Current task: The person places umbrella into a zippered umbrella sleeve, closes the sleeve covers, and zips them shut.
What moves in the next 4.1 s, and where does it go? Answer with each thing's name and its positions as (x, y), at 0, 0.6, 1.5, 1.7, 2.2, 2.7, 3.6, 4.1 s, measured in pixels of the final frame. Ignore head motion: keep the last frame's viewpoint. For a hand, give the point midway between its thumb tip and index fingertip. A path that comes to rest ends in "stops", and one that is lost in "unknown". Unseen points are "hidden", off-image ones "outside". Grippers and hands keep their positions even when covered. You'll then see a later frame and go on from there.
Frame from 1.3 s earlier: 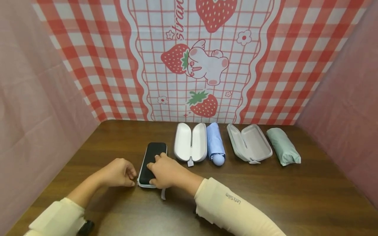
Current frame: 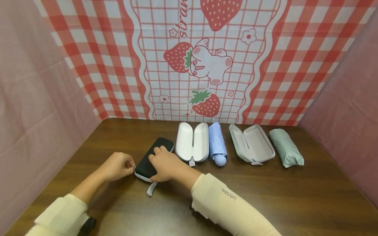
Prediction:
left hand: (138, 168) (135, 164) (135, 174) (134, 172) (131, 161) (130, 160) (131, 166) (136, 169)
right hand: (155, 168) (152, 163) (153, 162) (154, 162) (164, 156) stops

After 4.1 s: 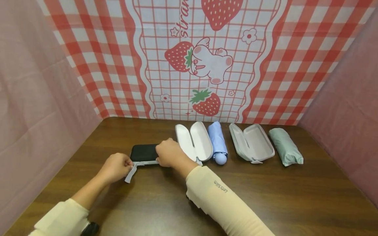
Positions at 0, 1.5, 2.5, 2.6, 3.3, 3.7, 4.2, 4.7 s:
black zippered umbrella case: (155, 154) (152, 152) (147, 144) stops
left hand: (137, 167) (155, 154) (153, 150) (153, 150) (169, 143) (176, 145) (180, 140) (183, 144)
right hand: (163, 156) (160, 166) (187, 174) (190, 174) (216, 156) (226, 145) (226, 139) (222, 138)

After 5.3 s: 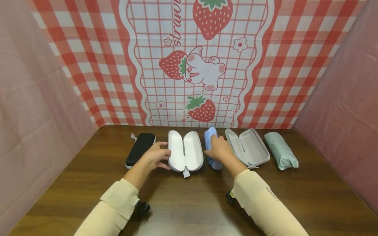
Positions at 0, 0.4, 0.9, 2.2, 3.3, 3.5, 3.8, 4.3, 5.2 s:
folded blue umbrella: (213, 149) (213, 149) (206, 152) (193, 155) (190, 153) (189, 154) (188, 153) (186, 154) (190, 155)
left hand: (173, 149) (170, 149) (169, 149) (175, 146) (175, 147) (175, 147) (174, 147) (178, 146) (190, 151)
right hand: (213, 145) (214, 144) (210, 146) (199, 150) (194, 148) (195, 148) (200, 150) (194, 155) (194, 153)

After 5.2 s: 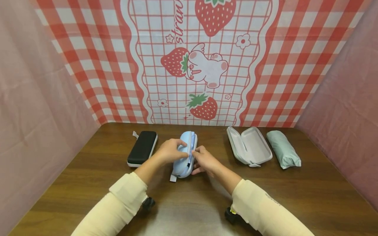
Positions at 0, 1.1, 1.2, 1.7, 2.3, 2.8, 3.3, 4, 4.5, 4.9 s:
light blue zippered umbrella case with white lining: (184, 155) (185, 155) (184, 155) (179, 154) (179, 155) (180, 156) (181, 157) (182, 157) (182, 160) (182, 162)
folded blue umbrella: (191, 153) (191, 154) (190, 155) (181, 155) (181, 157) (182, 159) (184, 162) hidden hidden hidden
left hand: (192, 149) (194, 154) (193, 154) (179, 155) (184, 152) (185, 155) (186, 160) (185, 161) (187, 160) (185, 154)
right hand: (196, 152) (194, 160) (195, 160) (207, 149) (206, 148) (204, 150) (207, 145) (207, 150) (204, 152) (206, 155)

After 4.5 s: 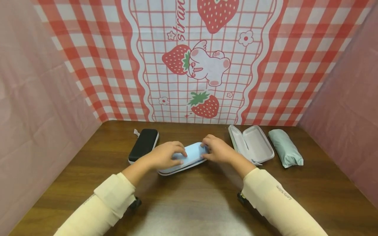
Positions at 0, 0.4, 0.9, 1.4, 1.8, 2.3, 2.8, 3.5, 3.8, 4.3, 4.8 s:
left hand: (189, 159) (187, 153) (182, 163) (182, 166) (183, 169) (181, 164) (181, 162) (183, 163) (182, 164) (181, 159) (181, 158)
right hand: (205, 151) (207, 154) (210, 156) (211, 159) (209, 159) (193, 156) (187, 157) (191, 158) (191, 158) (192, 152) (186, 154)

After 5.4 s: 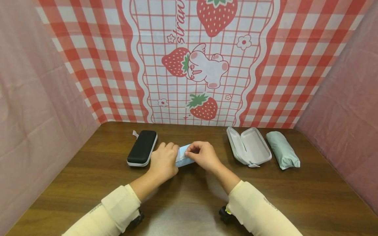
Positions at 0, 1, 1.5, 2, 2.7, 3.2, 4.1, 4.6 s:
right hand: (190, 153) (200, 148) (208, 142) (211, 139) (210, 147) (214, 150) stops

